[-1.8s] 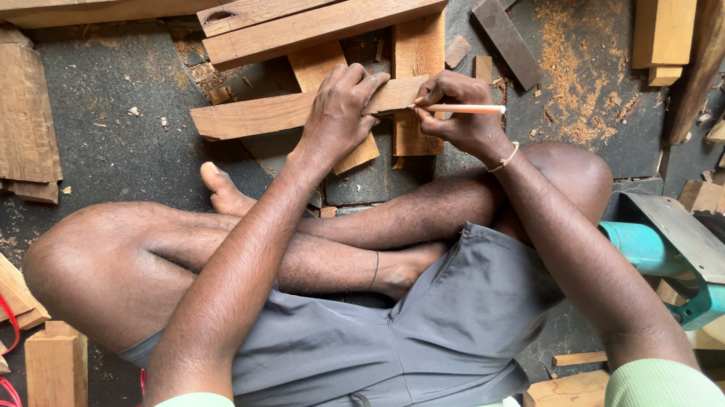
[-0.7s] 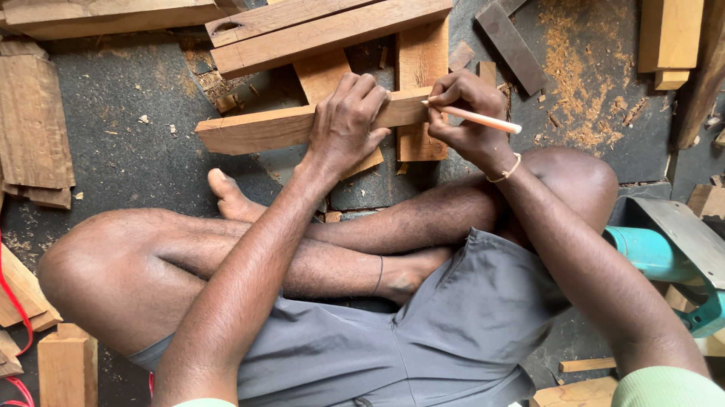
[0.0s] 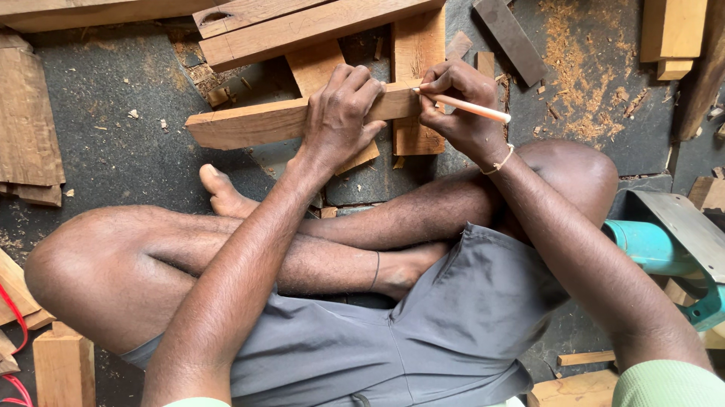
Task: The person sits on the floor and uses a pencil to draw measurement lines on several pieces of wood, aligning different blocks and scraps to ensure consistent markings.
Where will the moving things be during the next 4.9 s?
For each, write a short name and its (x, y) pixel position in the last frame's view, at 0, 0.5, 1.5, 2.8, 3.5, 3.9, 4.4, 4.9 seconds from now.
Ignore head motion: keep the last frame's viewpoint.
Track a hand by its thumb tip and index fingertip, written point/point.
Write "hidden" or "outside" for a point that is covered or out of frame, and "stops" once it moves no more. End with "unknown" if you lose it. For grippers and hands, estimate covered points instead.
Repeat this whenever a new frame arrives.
orange pencil: (462, 104) (462, 104) (462, 103) (544, 61) (541, 66) (475, 80) (470, 89) (468, 92)
wooden batten with tapered end: (307, 118) (306, 118) (306, 116) outside hidden hidden hidden hidden
straight brown wooden batten: (323, 27) (323, 27) (323, 27) (323, 27) (327, 60) (326, 99) stops
left hand: (384, 126)/(378, 91) (384, 125)/(379, 91) (383, 124)/(379, 89) outside (339, 79)/(357, 36) (362, 129)/(352, 70) (361, 120)/(354, 71) (362, 120)/(356, 72)
right hand: (423, 99)/(436, 94) (422, 96)/(434, 94) (421, 99)/(432, 94) (506, 35)/(514, 36) (500, 44)/(506, 44) (430, 95)/(438, 87) (428, 98)/(435, 96) (428, 103)/(435, 97)

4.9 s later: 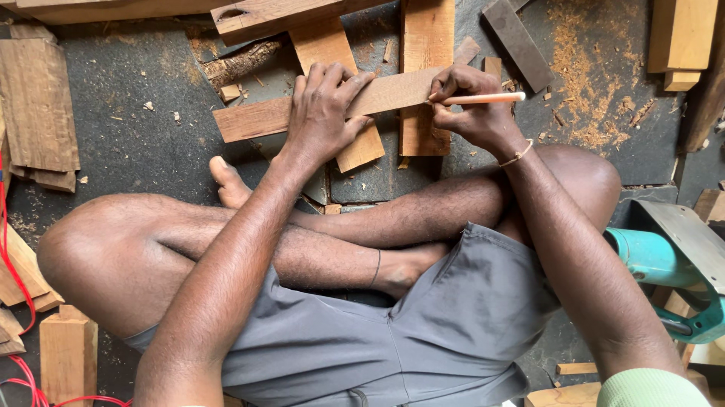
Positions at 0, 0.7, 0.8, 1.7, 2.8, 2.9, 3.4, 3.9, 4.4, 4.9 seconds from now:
orange pencil: (477, 99) (476, 101) (476, 100) (495, 96) (476, 102) (476, 102) (477, 102) (474, 102) (474, 103) (515, 82)
straight brown wooden batten: (333, 104) (334, 104) (333, 104) (334, 118) (327, 119) (326, 118) (327, 117) (326, 118) (326, 119) (344, 116)
left hand: (371, 124)/(367, 76) (370, 123)/(367, 76) (370, 123)/(368, 76) (375, 128)/(366, 95) (373, 131)/(369, 95) (373, 133)/(369, 96) (373, 132)/(368, 97) (373, 132)/(368, 97) (373, 132)/(368, 97) (393, 128)/(383, 96)
right hand: (437, 108)/(444, 103) (437, 105)/(444, 103) (437, 108)/(443, 106) (444, 88)/(452, 86) (435, 95)/(446, 95) (436, 95)/(446, 95) (435, 94)/(446, 94) (435, 95)/(446, 94) (435, 95)/(445, 95) (468, 62)/(477, 61)

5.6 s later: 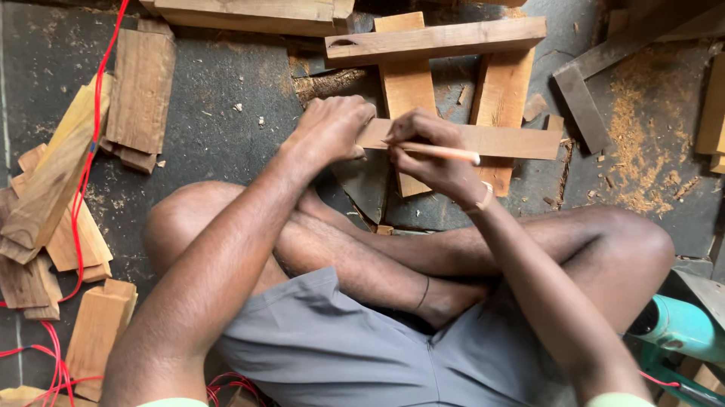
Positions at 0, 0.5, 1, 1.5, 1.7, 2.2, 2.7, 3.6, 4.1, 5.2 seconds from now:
orange pencil: (433, 150) (427, 146) (421, 145) (420, 145) (421, 146) (421, 146) (436, 139) (417, 158) (419, 152) (418, 151)
left hand: (360, 151)/(362, 123) (355, 136)/(358, 125) (356, 141)/(359, 126) (356, 141)/(360, 126) (356, 143)/(358, 127) (355, 143)/(359, 127) (366, 150)/(368, 120) stops
right hand: (393, 153)/(401, 146) (389, 152)/(396, 147) (387, 150)/(392, 145) (387, 149)/(391, 144) (387, 148)/(393, 143) (388, 147)/(393, 144) (393, 141)/(403, 140) (383, 139)/(394, 141) (382, 133)/(396, 135) (383, 131)/(397, 135)

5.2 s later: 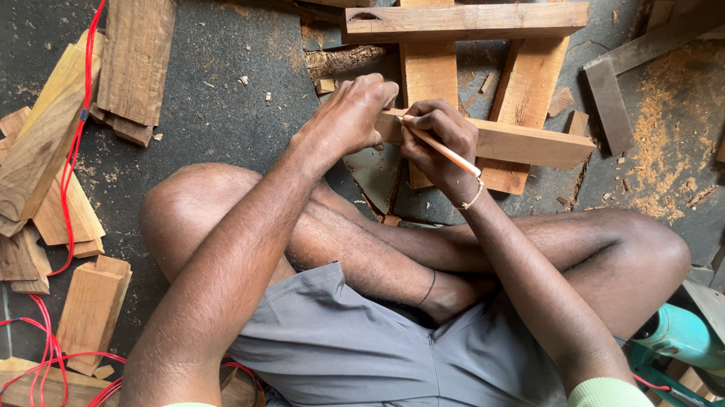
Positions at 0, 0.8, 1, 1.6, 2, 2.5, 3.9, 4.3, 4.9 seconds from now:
orange pencil: (439, 146) (492, 124) (567, 111) (509, 120) (469, 126) (456, 120) (455, 121) (465, 129) (462, 125)
straight brown wooden batten: (478, 137) (482, 134) (481, 129) (489, 97) (490, 98) (491, 99) (489, 99) (498, 108) (497, 106)
left hand: (376, 135)/(382, 112) (380, 139)/(381, 107) (381, 134)/(386, 101) (380, 97)/(373, 83) (385, 130)/(383, 94) (389, 126)/(386, 94) (387, 126)/(383, 95) (385, 115)/(392, 101) (388, 117)/(394, 98)
right hand: (403, 123)/(419, 127) (448, 103)/(454, 105) (522, 84)/(516, 79) (494, 105)/(472, 85) (428, 123)/(426, 115) (416, 120)/(425, 118) (417, 117)/(423, 118) (426, 110)/(441, 115) (423, 109)/(436, 109)

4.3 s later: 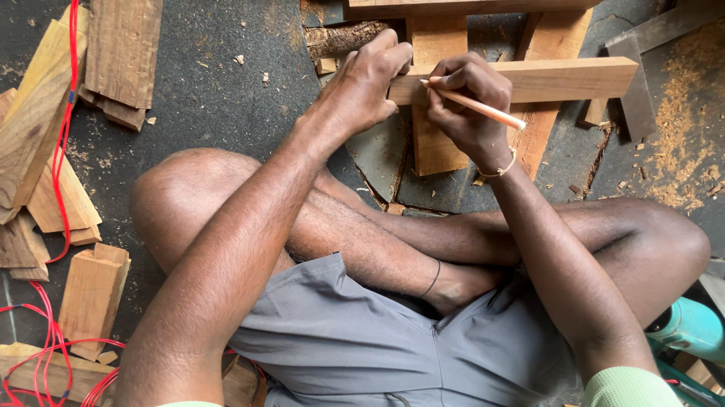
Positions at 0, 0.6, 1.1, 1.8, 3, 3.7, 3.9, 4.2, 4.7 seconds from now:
orange pencil: (473, 104) (470, 101) (471, 101) (470, 100) (601, 120) (567, 116) stops
straight brown wooden batten: (510, 81) (509, 79) (512, 79) (509, 79) (422, 67) (414, 67) stops
left hand: (388, 90)/(395, 75) (391, 93)/(397, 71) (390, 93)/(397, 67) (391, 94)/(397, 72) (481, 93)/(502, 71) (467, 96)/(489, 66) stops
right hand: (431, 84)/(448, 89) (428, 82)/(443, 82) (429, 82)/(442, 82) (427, 81)/(440, 81) (542, 113)/(548, 107) (517, 113)/(528, 110) stops

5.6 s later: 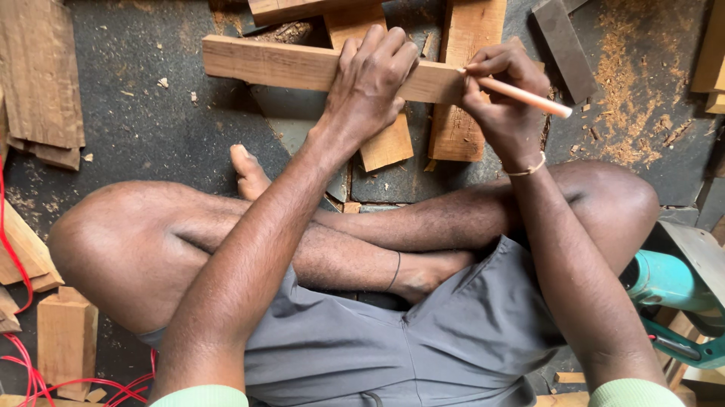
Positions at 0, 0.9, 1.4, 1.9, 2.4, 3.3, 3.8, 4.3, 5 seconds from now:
orange pencil: (517, 93) (496, 101) (496, 101) (496, 100) (495, 101) (571, 67) (525, 55) (451, 52) (455, 89)
straight brown wooden batten: (335, 70) (329, 70) (330, 70) (330, 69) (329, 72) (355, 42) (352, 29) (348, 38) (354, 50)
wooden batten with dark knot: (317, 6) (317, 6) (317, 6) (317, 6) (317, 6) (317, 6) outside outside (365, 21)
left hand: (400, 88)/(407, 60) (399, 95)/(413, 63) (401, 98)/(413, 62) (400, 98)/(413, 62) (400, 97)/(412, 63) (406, 21)/outside unknown
right hand: (464, 74)/(475, 72) (450, 82)/(465, 84) (449, 82)/(464, 82) (450, 83)/(464, 83) (450, 83)/(464, 84) (528, 28)/(537, 31) (497, 22)/(492, 8) (417, 67)/(427, 14) (449, 45)/(457, 21)

